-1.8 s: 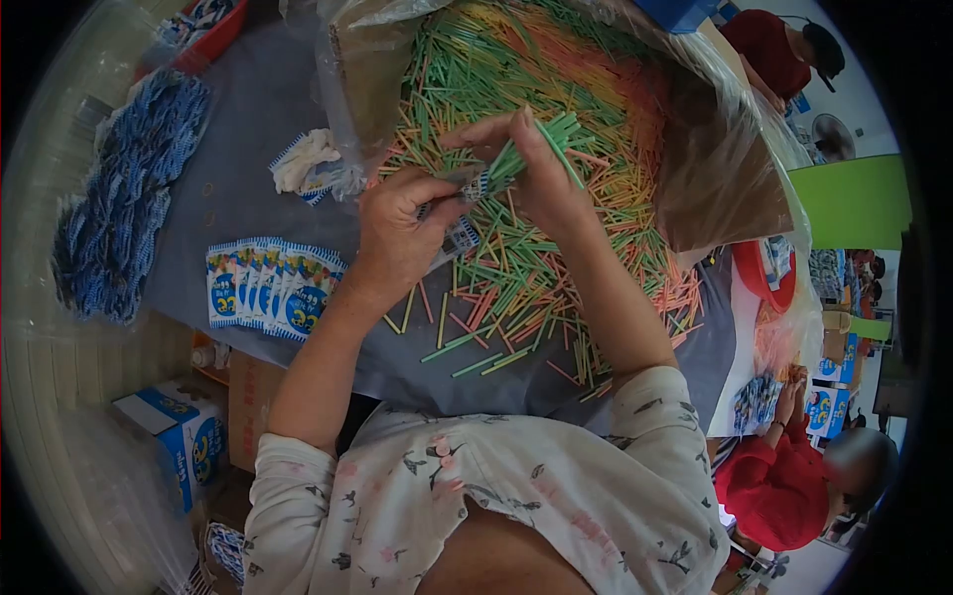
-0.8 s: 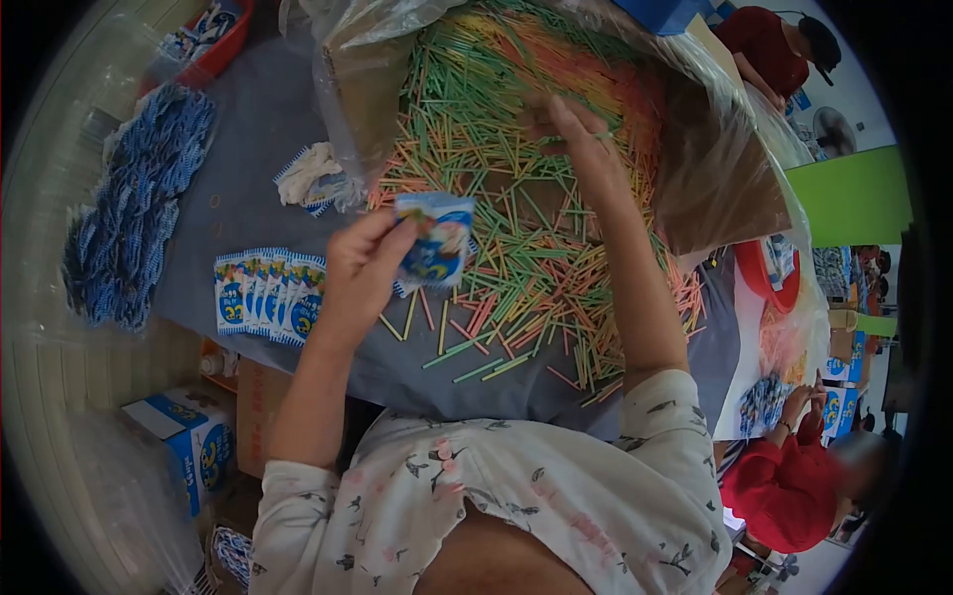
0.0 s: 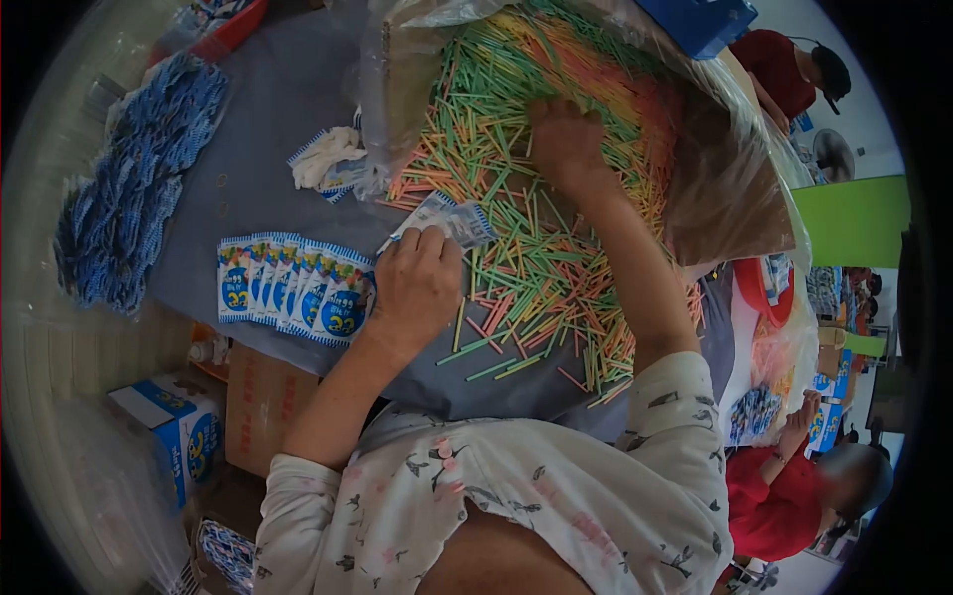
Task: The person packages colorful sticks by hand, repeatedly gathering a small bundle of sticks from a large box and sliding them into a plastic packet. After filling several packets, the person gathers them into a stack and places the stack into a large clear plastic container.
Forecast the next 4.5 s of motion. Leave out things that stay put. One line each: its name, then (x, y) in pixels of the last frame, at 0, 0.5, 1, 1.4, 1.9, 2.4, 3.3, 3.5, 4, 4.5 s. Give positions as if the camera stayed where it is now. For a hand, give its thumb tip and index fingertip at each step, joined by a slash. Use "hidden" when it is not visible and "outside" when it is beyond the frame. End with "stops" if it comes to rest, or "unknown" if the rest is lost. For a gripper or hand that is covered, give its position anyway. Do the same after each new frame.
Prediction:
bundle of colorful sticks: hidden hidden hidden hidden hidden hidden (511, 99) (518, 104) (551, 75) (546, 108)
left hand: (440, 261)/(442, 252) (448, 260)/(449, 248) (457, 267)/(450, 258) (451, 266)/(452, 257) (439, 265)/(444, 254) (433, 263)/(433, 261) (434, 262)/(436, 255) (434, 269)/(428, 271) (432, 258)/(436, 249) (434, 257)/(428, 253)
right hand: (545, 133)/(539, 111) (545, 140)/(542, 122) (473, 119)/(469, 102) (487, 126)/(483, 112) (507, 118)/(503, 104) (495, 151)/(496, 131) (486, 127)/(512, 102) (491, 113)/(510, 98) (522, 69)/(516, 75) (544, 72)/(501, 86)

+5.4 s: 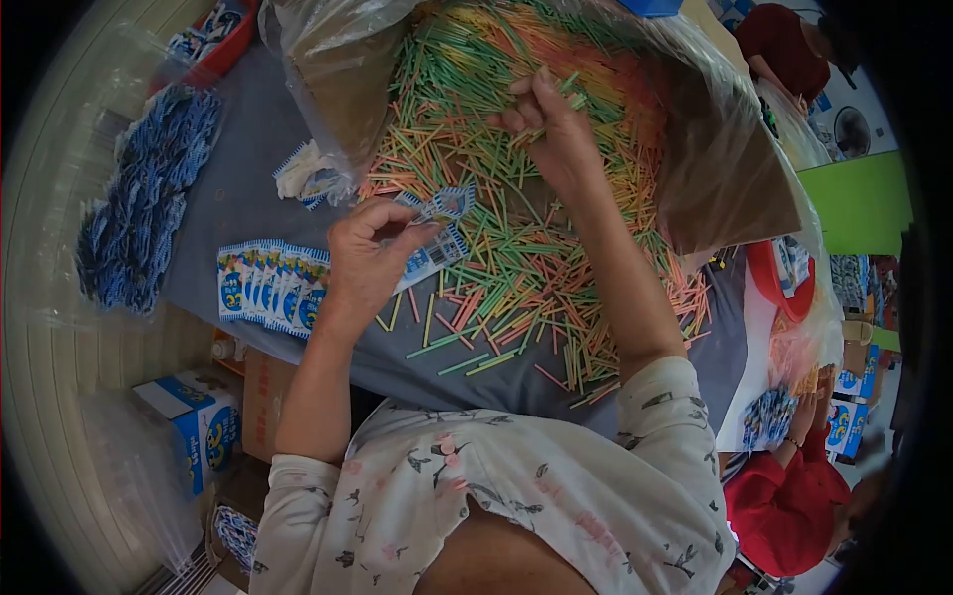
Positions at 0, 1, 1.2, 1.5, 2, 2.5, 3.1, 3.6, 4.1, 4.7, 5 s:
blue and white plastic packet: (441, 208) (472, 184) (410, 259) (327, 291) stops
blue and white plastic packet: hidden hidden hidden (414, 245) (422, 229) (421, 224) (424, 227) (423, 209) (439, 221) (427, 216) (451, 165)
bundle of colorful sticks: (551, 109) (472, 163) hidden hidden hidden hidden hidden hidden hidden hidden hidden
bundle of colorful sticks: hidden hidden hidden hidden hidden (525, 84) (529, 113) (534, 147) (492, 176) (465, 193) (449, 154)
left hand: (430, 231)/(418, 219) (458, 210)/(456, 194) (438, 256)/(445, 237) (324, 301)/(323, 283) (420, 264)/(416, 247) (411, 254)/(412, 245) (416, 264)/(415, 260) (411, 231)/(399, 224) (430, 246)/(422, 234) (414, 239)/(408, 226) (430, 191)/(428, 169)
right hand: (540, 72)/(509, 85) (489, 131)/(423, 124) (413, 231)/(383, 213) (453, 172)/(469, 157) (507, 130)/(504, 112) (500, 92)/(517, 67) (491, 107)/(477, 129) (523, 122)/(458, 139) (454, 162)/(416, 175) (425, 185)/(390, 190) (427, 139)/(411, 93)

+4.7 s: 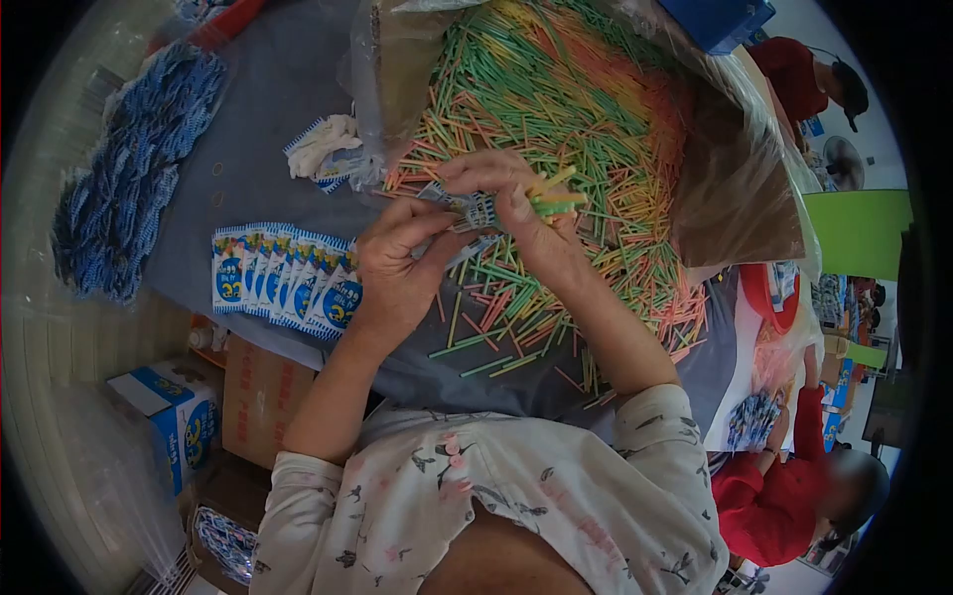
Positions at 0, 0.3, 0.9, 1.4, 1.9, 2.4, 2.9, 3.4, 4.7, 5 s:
blue and white plastic packet: (474, 213) (510, 163) (513, 162) (388, 295) (330, 279) (328, 290) stops
bundle of colorful sticks: (548, 198) (535, 154) hidden hidden hidden hidden hidden hidden hidden hidden
bundle of colorful sticks: hidden hidden hidden hidden hidden hidden hidden (584, 102) (608, 143) (584, 175)
left hand: (461, 236)/(458, 222) (489, 187)/(490, 164) (494, 174)/(502, 163) (391, 312)/(386, 287) (334, 290)/(317, 250) (441, 262)/(440, 263) (442, 257)/(444, 243) (450, 255)/(447, 245) (428, 252)/(436, 244) (418, 243)/(418, 242)
right hand: (516, 184)/(455, 182) (524, 136)/(496, 81) (532, 173)/(510, 117) (460, 276)/(436, 242) (549, 143)/(547, 120) (620, 168)/(586, 128) (554, 147)/(543, 126) (577, 117)/(579, 96) (574, 122)/(535, 142) (571, 137)/(519, 163)

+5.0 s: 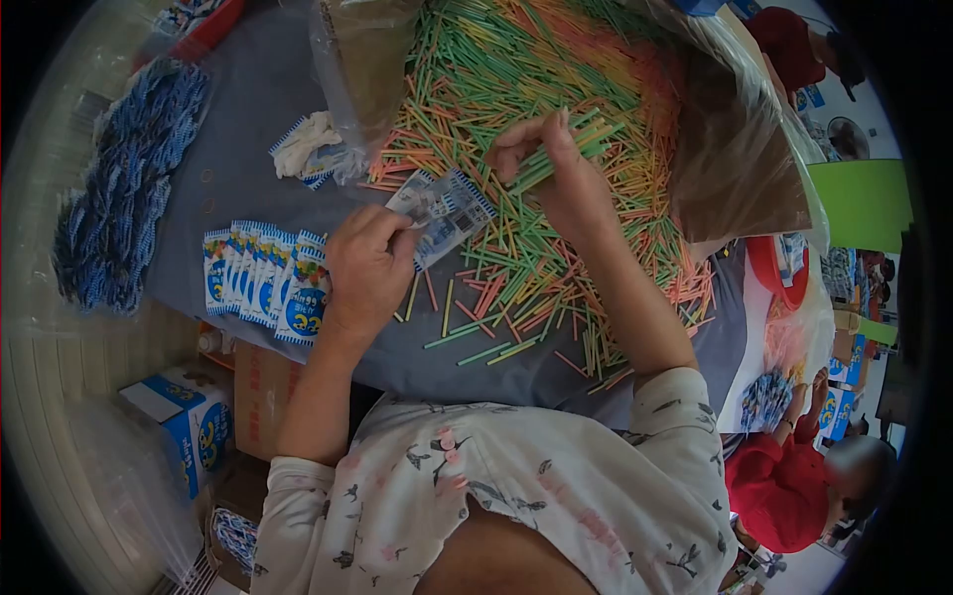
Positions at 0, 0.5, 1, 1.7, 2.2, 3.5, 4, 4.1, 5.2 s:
blue and white plastic packet: (427, 202) (449, 192) (479, 180) (521, 128) (345, 302) (321, 291) stops
blue and white plastic packet: hidden hidden hidden hidden (442, 226) (444, 203) (441, 198) (433, 207) (420, 202)
bundle of colorful sticks: hidden hidden hidden hidden hidden (633, 112) (614, 117) (573, 133) (631, 143)
left hand: (403, 232)/(403, 231) (447, 216)/(428, 213) (476, 199)/(457, 189) (521, 163)/(522, 133) (351, 330)/(348, 290) (420, 233)/(425, 220) (423, 236)/(430, 219) (425, 245)/(430, 232) (418, 225)/(407, 219)
right hand: (547, 110)/(497, 142) (552, 118)/(481, 134) (519, 136)/(471, 136) (548, 123)/(518, 69) (548, 177)/(542, 121) (600, 99)/(585, 95) (567, 97)/(548, 110) (532, 125)/(528, 136) (618, 103)/(546, 102)

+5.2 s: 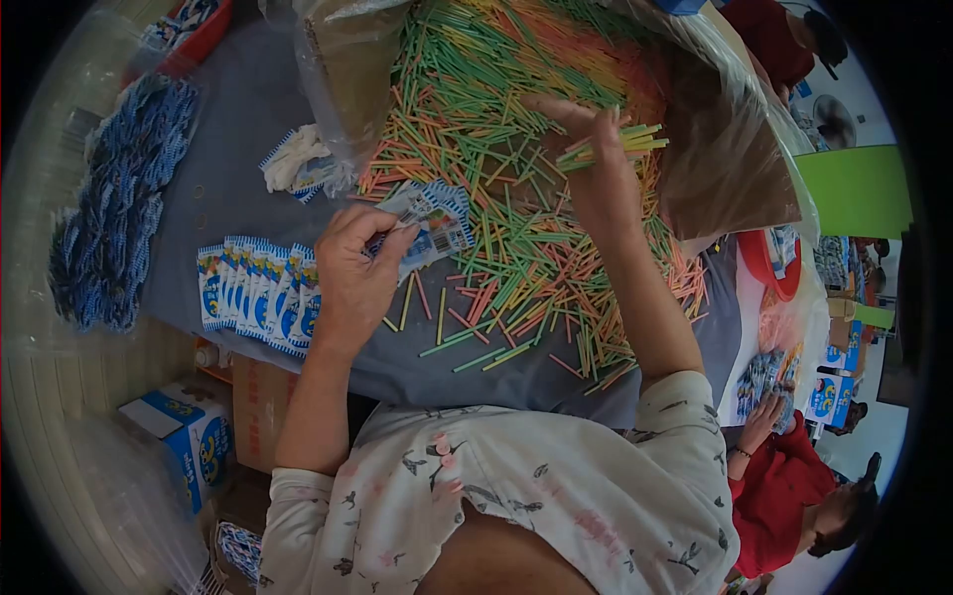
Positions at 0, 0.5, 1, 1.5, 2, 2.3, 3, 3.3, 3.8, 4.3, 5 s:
blue and white plastic packet: (410, 213) (511, 197) (506, 194) (469, 242) (429, 277) (332, 289) (327, 306) stops
blue and white plastic packet: hidden hidden hidden (389, 228) (389, 228) (389, 228) (406, 216) (420, 215) (430, 221) (418, 220) (485, 204)
bundle of colorful sticks: (616, 146) (619, 168) (581, 163) hidden hidden hidden hidden hidden hidden hidden hidden
bundle of colorful sticks: hidden hidden hidden hidden hidden hidden (452, 87) (497, 72) (541, 86) (589, 104) (624, 160)
left hand: (409, 235)/(397, 230) (475, 223)/(477, 203) (486, 220)/(488, 202) (492, 256)/(497, 226) (405, 297)/(412, 277) (325, 305)/(331, 271) (412, 254)/(416, 236) (410, 248)/(412, 239) (413, 263)/(415, 250) (409, 259)/(411, 255) (449, 225)/(446, 209)
right hand: (602, 107)/(531, 108) (625, 125)/(512, 137) (547, 137)/(478, 151) (499, 229)/(447, 196) (457, 279)/(411, 214) (467, 106)/(468, 96) (471, 99)/(471, 82) (484, 86)/(487, 89) (491, 141)/(483, 122) (547, 104)/(547, 105) (619, 117)/(530, 109)

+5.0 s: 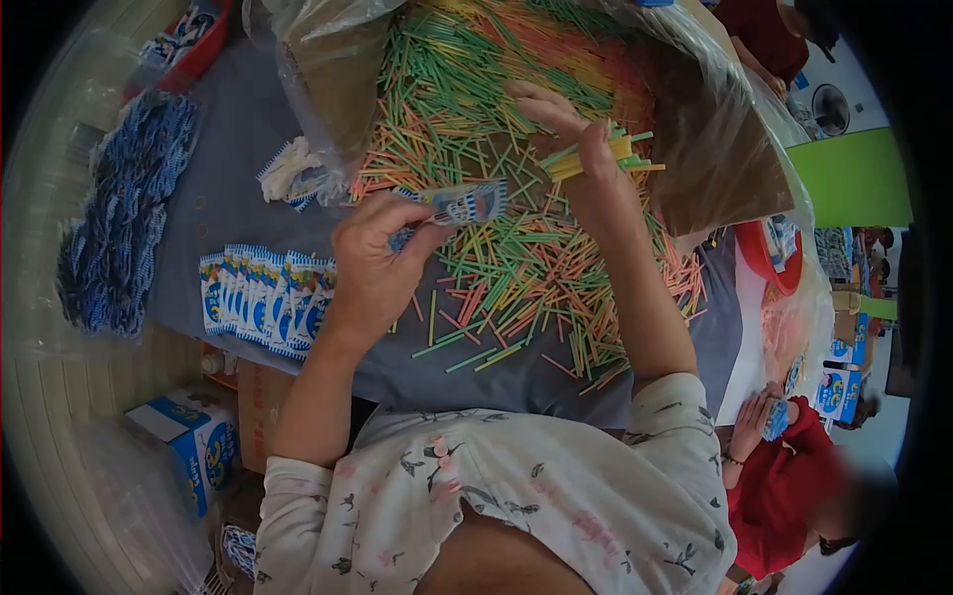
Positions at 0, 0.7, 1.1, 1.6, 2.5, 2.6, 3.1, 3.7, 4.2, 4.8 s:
blue and white plastic packet: (459, 205) (501, 202) (497, 195) (504, 183) (347, 311) (352, 314) (337, 322) stops
blue and white plastic packet: hidden hidden hidden hidden (398, 233) (398, 233) (404, 216) (411, 213) (408, 218) (406, 224)
bundle of colorful sticks: (599, 155) (568, 169) (563, 152) (520, 156) hidden hidden hidden hidden hidden hidden
bundle of colorful sticks: hidden hidden hidden hidden hidden hidden hidden hidden (578, 73) (502, 145)
left hand: (432, 228)/(428, 213) (490, 223)/(486, 205) (479, 223)/(473, 207) (483, 215)/(481, 191) (339, 319)/(336, 292) (344, 321)/(337, 286) (412, 256)/(412, 235) (418, 241)/(411, 237) (399, 247)/(397, 245) (389, 248)/(393, 244)
right hand: (588, 112)/(505, 111) (550, 148)/(465, 166) (541, 117)/(475, 165) (563, 110)/(493, 85) (449, 117)/(444, 102) (445, 118)/(439, 104) (495, 119)/(500, 106) (482, 145)/(491, 129) (540, 93)/(536, 91) (531, 137)/(527, 124)

